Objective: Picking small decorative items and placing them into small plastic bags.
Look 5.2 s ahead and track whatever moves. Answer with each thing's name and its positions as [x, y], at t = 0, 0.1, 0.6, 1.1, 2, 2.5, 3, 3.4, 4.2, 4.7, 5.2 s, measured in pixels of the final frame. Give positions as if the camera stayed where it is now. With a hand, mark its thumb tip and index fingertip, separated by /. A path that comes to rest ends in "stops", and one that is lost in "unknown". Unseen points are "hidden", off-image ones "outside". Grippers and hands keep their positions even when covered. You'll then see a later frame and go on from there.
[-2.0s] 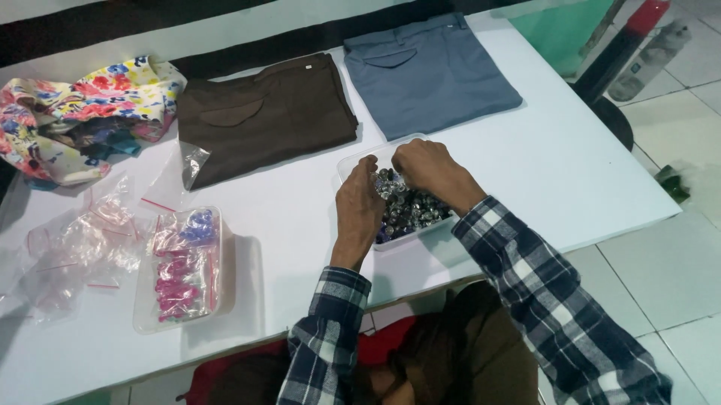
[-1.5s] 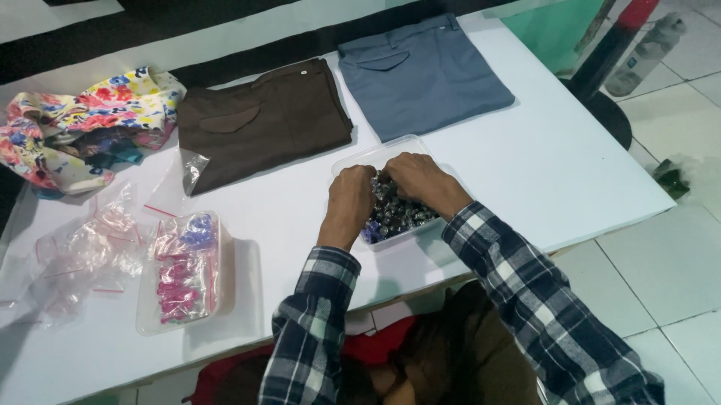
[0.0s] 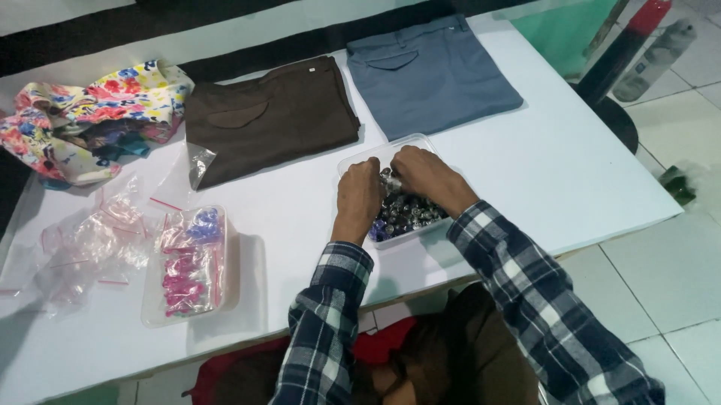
left hand: [368, 184]/[373, 177] [368, 182]/[375, 179] [370, 184]/[377, 178] [373, 179]/[384, 164] [392, 177]/[390, 162] [383, 175]/[387, 165] [379, 172]/[381, 161] stops
right hand: [401, 177]/[401, 175] [403, 177]/[402, 177] [410, 171]/[396, 173] [411, 176]/[407, 174] [396, 171]/[390, 166] [421, 166]/[420, 167] [399, 171]/[394, 173] [411, 173]/[408, 168] [408, 175]/[397, 175] [392, 167]/[380, 154] [398, 152]/[386, 143]

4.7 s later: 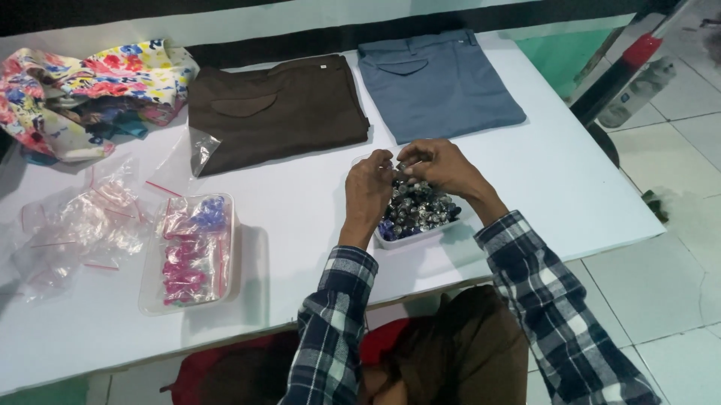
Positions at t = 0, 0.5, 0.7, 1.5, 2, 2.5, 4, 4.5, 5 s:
small blue-purple beads: hidden hidden hidden hidden [395, 167] [402, 161] [316, 219] stops
left hand: [390, 173]/[390, 157] [393, 173]/[394, 160] [394, 171]/[395, 158] [384, 161]/[384, 148] [388, 165]/[387, 152] [400, 165]/[399, 153] [320, 227]/[316, 213] [313, 230]/[309, 204] [310, 230]/[308, 204]
right hand: [409, 171]/[397, 157] [415, 157]/[403, 147] [430, 164]/[420, 166] [399, 172]/[396, 175] [398, 163]/[391, 157] [410, 155]/[403, 149] [328, 219]/[320, 210] [331, 220]/[318, 208] [326, 223]/[319, 209]

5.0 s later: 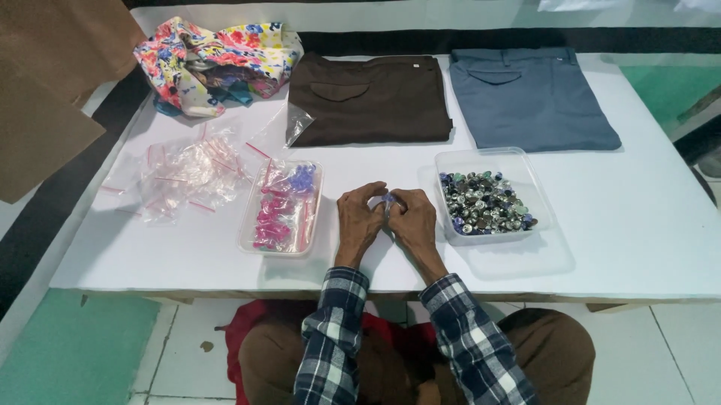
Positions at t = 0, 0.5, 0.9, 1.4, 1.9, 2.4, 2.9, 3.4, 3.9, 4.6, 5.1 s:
left hand: [383, 207]/[386, 183] [385, 207]/[386, 184] [387, 206]/[388, 184] [389, 203]/[393, 185] [390, 204]/[392, 185] [392, 203]/[392, 183] [439, 196]/[445, 183] [450, 189]/[463, 172] [454, 187]/[463, 192] [479, 187]/[488, 182] [482, 185]/[489, 181]
right hand: [396, 206]/[391, 192] [396, 205]/[392, 190] [396, 205]/[392, 191] [396, 204]/[393, 193] [397, 205]/[394, 192] [399, 202]/[397, 188] [480, 192]/[475, 178] [469, 185]/[462, 183] [509, 178]/[497, 175] [508, 193]/[502, 193] [525, 179]/[509, 180]

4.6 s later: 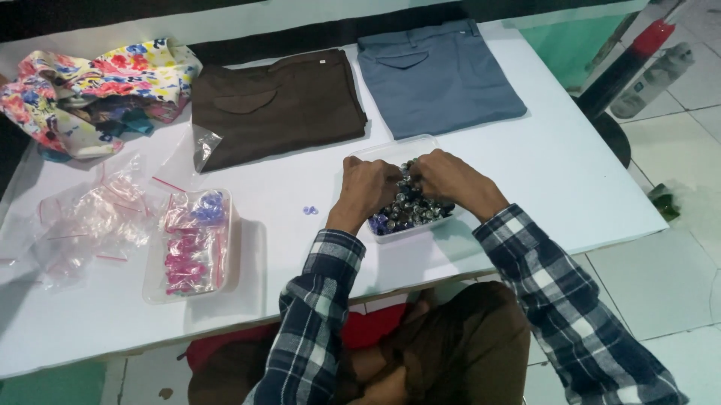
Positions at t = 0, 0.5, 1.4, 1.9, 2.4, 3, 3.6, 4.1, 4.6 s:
small blue-purple beads: hidden hidden [400, 173] [400, 170] [364, 184] [305, 225] [311, 225] hidden hidden
left hand: [391, 185]/[400, 178] [397, 181]/[404, 176] [401, 176]/[402, 166] [400, 176]/[402, 166] [380, 176]/[379, 166] [302, 229]/[301, 221] [300, 228]/[303, 214] stops
right hand: [423, 184]/[418, 184] [435, 169]/[423, 171] [406, 170]/[401, 170] [402, 161]/[399, 170] [376, 158]/[375, 167] [309, 229]/[308, 223] [313, 233]/[319, 203] [312, 232]/[317, 202] [315, 227]/[318, 201]

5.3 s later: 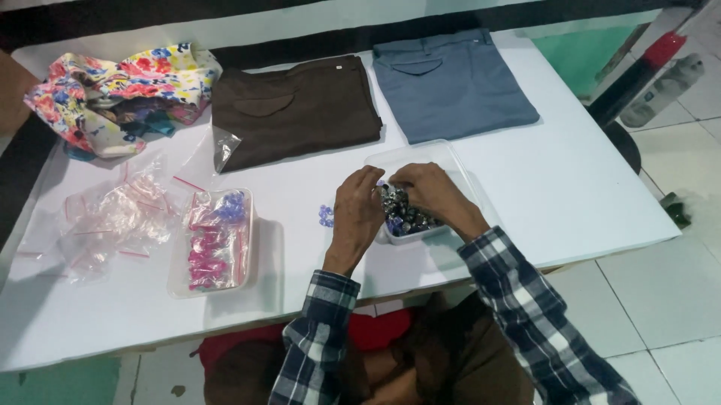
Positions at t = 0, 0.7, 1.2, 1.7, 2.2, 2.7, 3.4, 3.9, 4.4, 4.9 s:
right hand: [403, 186]/[391, 183] [407, 186]/[398, 181] [426, 176]/[421, 176] [399, 183]/[403, 186] [397, 193]/[394, 195] [411, 183]/[401, 183] [409, 186]/[407, 186] [402, 186]/[397, 187] [410, 179]/[403, 179] [408, 184]/[405, 182]

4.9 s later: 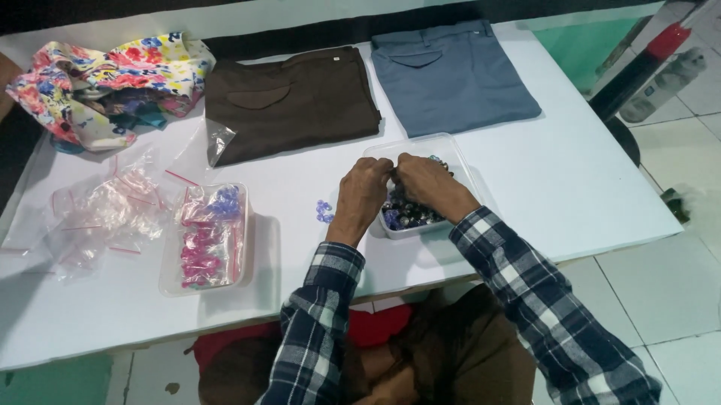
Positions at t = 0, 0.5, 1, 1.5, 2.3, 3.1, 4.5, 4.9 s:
left hand: [386, 178]/[392, 169] [384, 180]/[391, 175] [390, 177]/[396, 171] [388, 179]/[395, 172] [393, 178]/[398, 169] [387, 168]/[390, 161] [315, 229]/[307, 211] [312, 228]/[307, 208]
right hand: [408, 178]/[404, 175] [403, 174]/[399, 171] [403, 176]/[396, 176] [413, 182]/[405, 177] [409, 166]/[406, 161] [390, 168]/[391, 157] [327, 230]/[330, 200] [324, 230]/[328, 200]

